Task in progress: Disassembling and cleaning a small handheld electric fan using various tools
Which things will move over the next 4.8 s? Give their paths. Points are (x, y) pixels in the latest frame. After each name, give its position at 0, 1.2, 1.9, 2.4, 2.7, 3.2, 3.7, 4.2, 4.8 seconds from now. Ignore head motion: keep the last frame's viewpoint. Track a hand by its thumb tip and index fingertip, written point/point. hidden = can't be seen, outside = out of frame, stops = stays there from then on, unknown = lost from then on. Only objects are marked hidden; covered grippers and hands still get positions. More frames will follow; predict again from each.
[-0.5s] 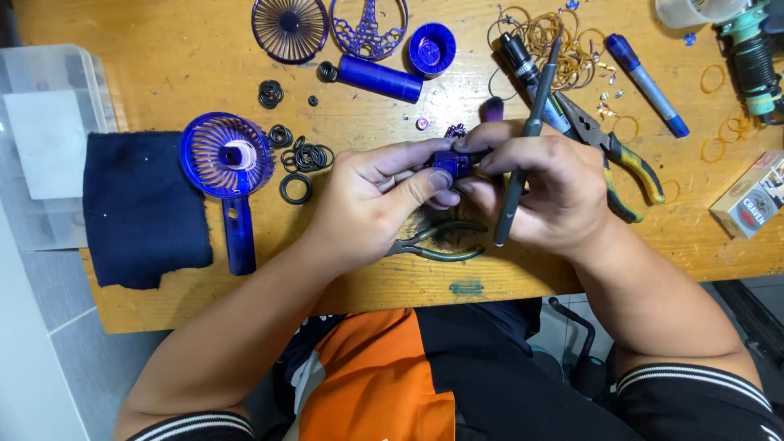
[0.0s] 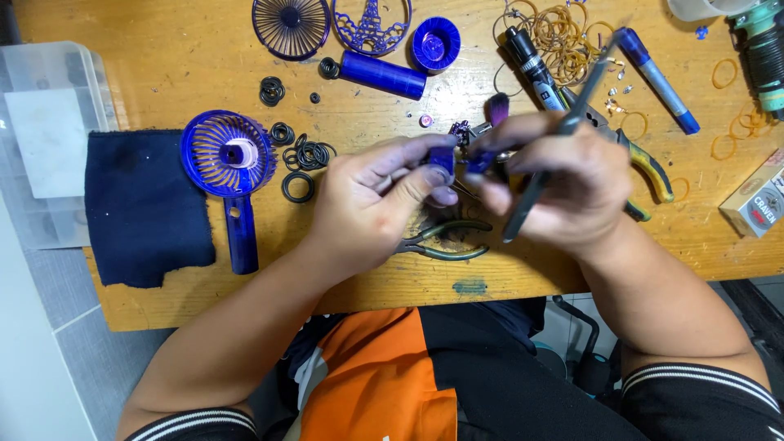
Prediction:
grey precision screwdriver: (557, 141) (533, 163) (533, 158) (519, 153) (515, 151) (517, 156) (524, 147) (542, 129) (504, 139)
small blue motor housing: (441, 160) (431, 133) (451, 162) (448, 170) (452, 172) (440, 156) (426, 136) (428, 141) (405, 123)
small blue motor end cap: (481, 160) (433, 211) stops
small copper-wound motor rotor: hidden (460, 139) hidden hidden hidden hidden (455, 152) (469, 142) (476, 152)
left hand: (444, 173)/(456, 143) (423, 149)/(415, 112) (445, 181)/(422, 146) (453, 191)/(415, 158) (456, 182)/(444, 162) (435, 165)/(430, 148) (430, 159)/(402, 101) (430, 163)/(412, 126) (383, 136)/(408, 105)
right hand: (482, 185)/(517, 166) (466, 189)/(493, 157) (470, 182)/(513, 164) (467, 179)/(503, 154) (466, 180)/(501, 150) (453, 188)/(499, 155) (467, 166)/(511, 147) (488, 152)/(525, 132) (495, 170)/(488, 140)

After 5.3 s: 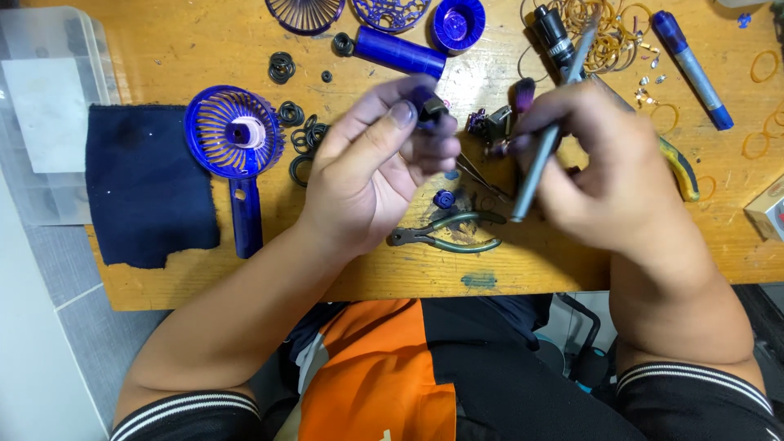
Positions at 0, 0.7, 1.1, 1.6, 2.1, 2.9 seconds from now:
grey precision screwdriver: (554, 125) (611, 127) (592, 141) (580, 143) (584, 149) (573, 136)
small copper-wound motor rotor: (502, 147) (515, 147) (498, 157) (490, 156) (491, 159) (443, 146)
left hand: (405, 119)/(427, 85) (459, 162)/(474, 135) (477, 165)/(481, 147) (467, 157)/(473, 145) (470, 160)/(472, 150) (436, 129)/(461, 141)
right hand: (529, 145)/(534, 123) (544, 142)/(599, 118) (526, 160)/(572, 139) (516, 159)/(562, 140) (518, 172)/(555, 163) (505, 154)/(551, 140)

